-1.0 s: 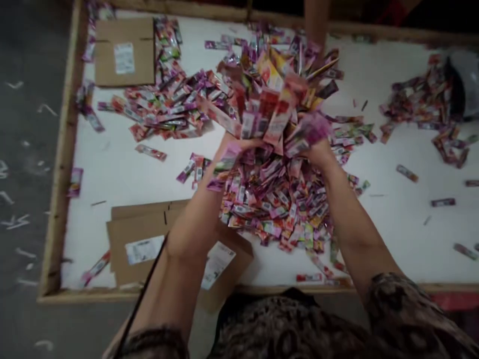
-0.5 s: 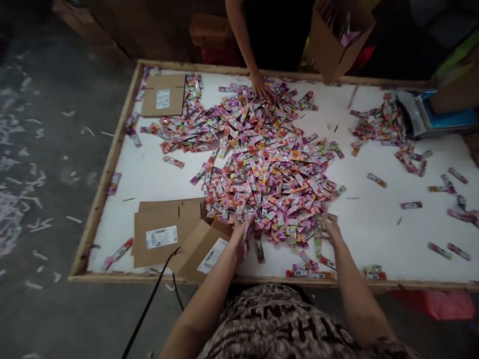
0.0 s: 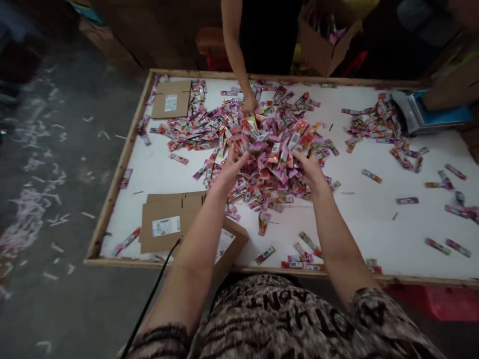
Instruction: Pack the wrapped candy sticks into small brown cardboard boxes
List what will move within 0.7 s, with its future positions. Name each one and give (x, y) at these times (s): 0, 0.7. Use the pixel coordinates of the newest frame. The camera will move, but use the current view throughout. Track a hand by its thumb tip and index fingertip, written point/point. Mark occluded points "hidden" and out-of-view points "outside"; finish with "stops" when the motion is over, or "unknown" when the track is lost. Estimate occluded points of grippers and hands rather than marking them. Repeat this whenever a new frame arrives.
bunch of wrapped candy sticks: (269, 155) (244, 175)
small brown cardboard box with white label: (226, 246) (203, 245)
left hand: (249, 156)/(239, 148) (182, 247)/(188, 236)
right hand: (300, 150)/(304, 141) (210, 253)/(218, 241)

